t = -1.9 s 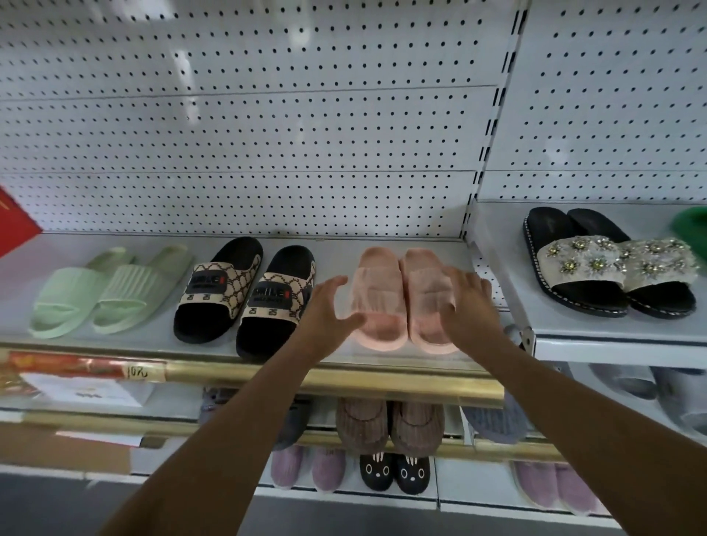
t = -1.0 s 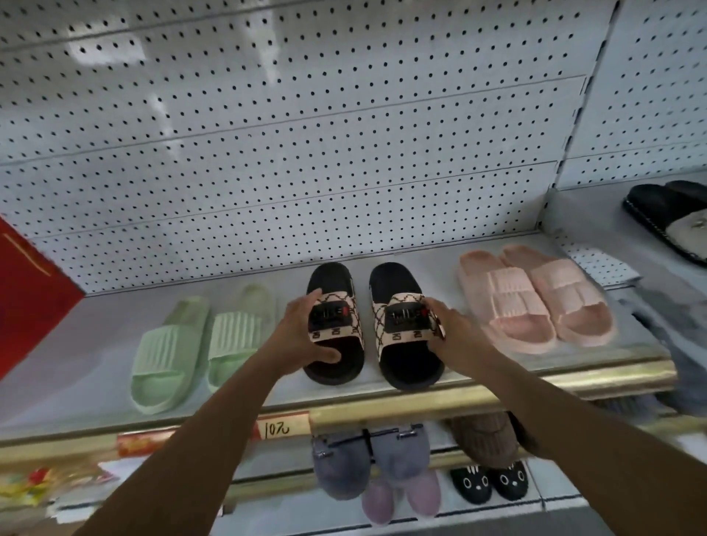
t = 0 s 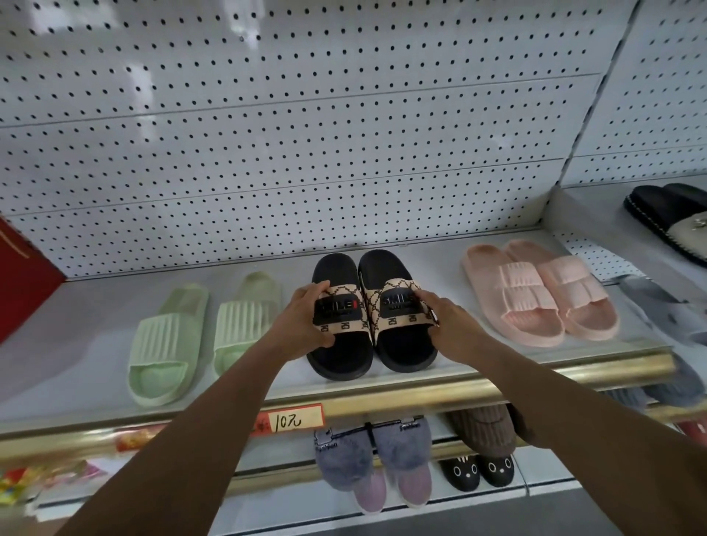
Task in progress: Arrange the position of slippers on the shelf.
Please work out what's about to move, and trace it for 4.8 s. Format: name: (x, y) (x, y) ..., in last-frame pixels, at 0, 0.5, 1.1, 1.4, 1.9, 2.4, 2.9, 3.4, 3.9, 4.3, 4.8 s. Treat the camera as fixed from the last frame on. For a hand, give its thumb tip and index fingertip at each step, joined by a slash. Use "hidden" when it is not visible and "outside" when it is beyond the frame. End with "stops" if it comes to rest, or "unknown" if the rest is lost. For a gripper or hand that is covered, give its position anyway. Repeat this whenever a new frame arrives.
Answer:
mint green slide: (244, 323) (244, 323) (250, 327) (222, 336) stops
gray-purple plush slipper: (344, 455) (344, 455) (344, 455) (344, 455) (344, 455) (344, 455) (344, 455) (344, 455) (344, 455) (344, 455) (339, 434)
gray-purple plush slipper: (402, 443) (402, 443) (402, 443) (402, 443) (402, 443) (402, 443) (402, 443) (402, 443) (402, 443) (402, 443) (399, 420)
left hand: (332, 343)/(326, 282) (307, 352)/(290, 298) (151, 374)/(160, 307) (143, 365)/(159, 304) (142, 367)/(158, 305) (161, 343)/(156, 299) (251, 398)/(258, 382) (350, 388)/(322, 342) (351, 376)/(334, 353) (329, 456)/(328, 463) (332, 468)/(310, 452)
right hand: (437, 327)/(412, 287) (399, 309)/(380, 279) (258, 354)/(252, 296) (234, 345)/(221, 302) (225, 348)/(220, 299) (242, 359)/(243, 318) (339, 403)/(328, 390) (410, 369)/(419, 330) (407, 364)/(415, 340) (412, 440)/(409, 440) (414, 447)/(429, 430)

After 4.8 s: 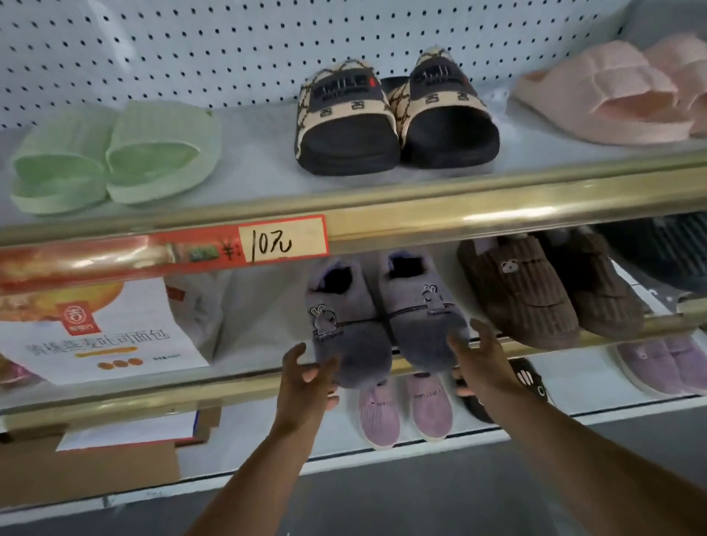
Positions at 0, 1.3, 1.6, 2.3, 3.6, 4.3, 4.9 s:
gray-purple plush slipper: (347, 320) (337, 290) (337, 290) stops
gray-purple plush slipper: (424, 309) (399, 282) stops
brown corduroy slipper: (517, 290) (517, 290) (517, 290) (517, 290) (520, 266) (525, 281) (525, 281)
brown corduroy slipper: (593, 280) (593, 280) (593, 280) (593, 280) (568, 258) (549, 265) (549, 265)
left hand: (339, 357)/(310, 345) (320, 327)/(314, 310) (317, 324)/(307, 312) (438, 335)/(433, 317) (525, 309)/(501, 298) (574, 293)/(537, 281) outside/(690, 236)
right hand: (447, 333)/(465, 318) (435, 314)/(436, 301) (432, 316)/(435, 298) (550, 346)/(538, 338) (606, 297)/(624, 295) (647, 297)/(644, 286) outside

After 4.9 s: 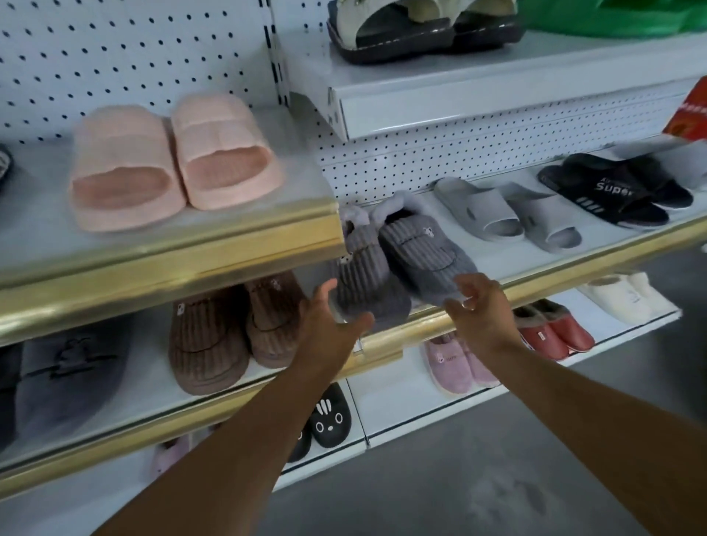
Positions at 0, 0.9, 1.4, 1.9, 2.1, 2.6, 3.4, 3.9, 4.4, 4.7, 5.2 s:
gray corduroy slipper: (366, 271) (370, 252) stops
gray corduroy slipper: (423, 250) (427, 234) (424, 236) (412, 241) stops
small plain light gray slide: (478, 209) (478, 209) (478, 209) (478, 209) (478, 209) (483, 205) (490, 218) (494, 222) (500, 221) stops
small plain light gray slide: (541, 217) (541, 217) (541, 217) (541, 217) (541, 217) (539, 215) (536, 216) (533, 214) (530, 215) (534, 214) (527, 216)
left hand: (373, 316)/(338, 280) (412, 294)/(374, 257) (408, 290)/(369, 255) (479, 248)/(458, 231) (531, 241)/(510, 237) (521, 236)/(506, 220) (537, 250)/(533, 252) (540, 249)/(536, 250) (547, 247)/(544, 248) (557, 241)/(549, 233) (641, 220)/(634, 210)
right hand: (450, 300)/(452, 279) (438, 283)/(455, 241) (442, 281)/(455, 238) (503, 253)/(505, 230) (549, 246)/(549, 228) (573, 247)/(559, 236) (581, 243)/(571, 242) (583, 238)/(577, 240) (581, 241)/(571, 240) (602, 243)/(583, 228) (683, 218)/(668, 210)

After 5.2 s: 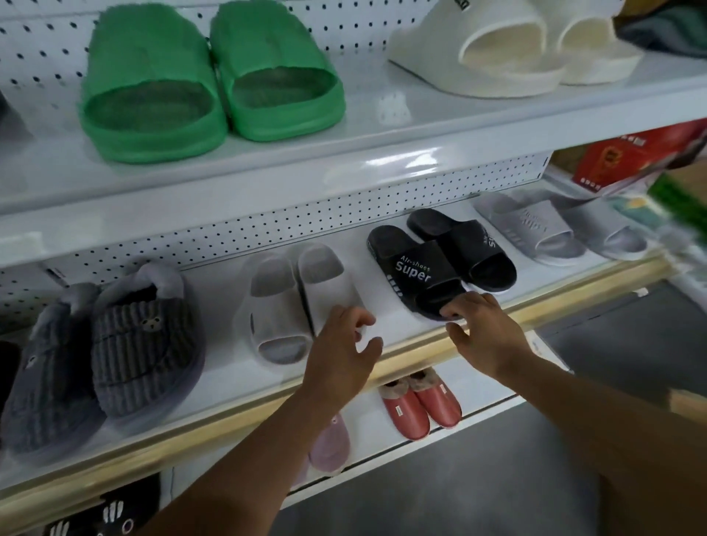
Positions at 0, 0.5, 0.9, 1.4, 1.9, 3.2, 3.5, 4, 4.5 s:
light gray Super slide: (530, 229) (530, 229) (530, 229) (530, 229) (530, 229) (542, 224) (548, 223) (563, 220) (565, 220)
light gray Super slide: (597, 225) (597, 225) (597, 225) (597, 225) (597, 225) (599, 219) (591, 213) (594, 211) (598, 212)
left hand: (379, 336)/(374, 321) (451, 319)/(417, 290) (459, 304)/(402, 281) (428, 302)/(400, 273) (417, 290)/(398, 262) (566, 266)/(562, 255) (560, 264)/(565, 257) (571, 261)/(575, 255) (572, 260)/(574, 255)
right hand: (453, 324)/(443, 310) (504, 293)/(495, 278) (506, 272)/(509, 262) (517, 272)/(522, 274) (502, 271)/(500, 261) (632, 256)/(613, 246) (621, 240)/(609, 237) stops

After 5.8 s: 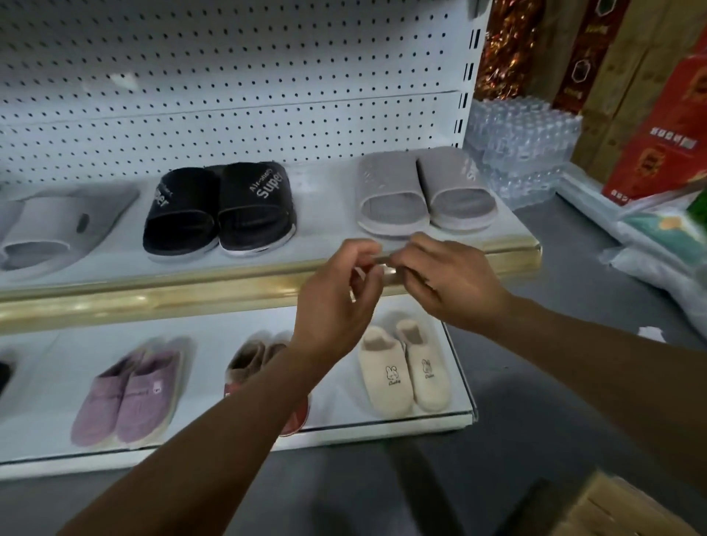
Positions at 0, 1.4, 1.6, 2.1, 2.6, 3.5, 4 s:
cream bunny slipper: (384, 371) (385, 361) (390, 358) (394, 358) (402, 348) stops
red fur-lined slipper: (242, 370) (242, 370) (242, 370) (242, 370) (245, 393) (284, 374) (285, 373)
red fur-lined slipper: (289, 398) (289, 398) (289, 398) (289, 398) (289, 398) (319, 378) (315, 376)
left hand: (381, 268)/(382, 250) (404, 398)/(366, 361) (408, 398)/(374, 363) (393, 393)/(373, 366) (278, 397)/(269, 378) (291, 398)/(263, 373) (291, 398)/(267, 373)
right hand: (404, 267)/(394, 264) (419, 388)/(448, 354) (413, 392)/(438, 359) (411, 369)/(416, 354) (314, 402)/(327, 366) (307, 397)/(340, 365) (303, 398)/(332, 366)

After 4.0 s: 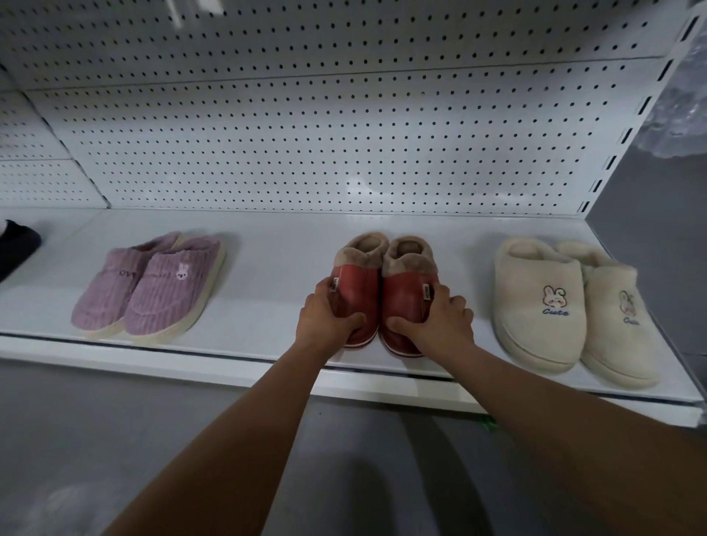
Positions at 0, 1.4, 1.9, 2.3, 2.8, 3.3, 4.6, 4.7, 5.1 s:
lilac corduroy slipper: (117, 287) (117, 287) (119, 280) (144, 283) (185, 274) (197, 275) (195, 268) stops
lilac corduroy slipper: (176, 288) (176, 288) (176, 288) (180, 287) (228, 275) (241, 279) (241, 266) stops
left hand: (367, 318)/(333, 279) (200, 308)/(179, 281) (128, 288)/(130, 259) (106, 296)/(86, 270) (156, 303)/(152, 269) (172, 306)/(168, 269) outside outside outside
right hand: (388, 319)/(435, 283) (258, 320)/(270, 287) (193, 317)/(216, 283) (137, 324)/(188, 277) (187, 319)/(239, 267) (205, 326)/(253, 270) outside outside outside

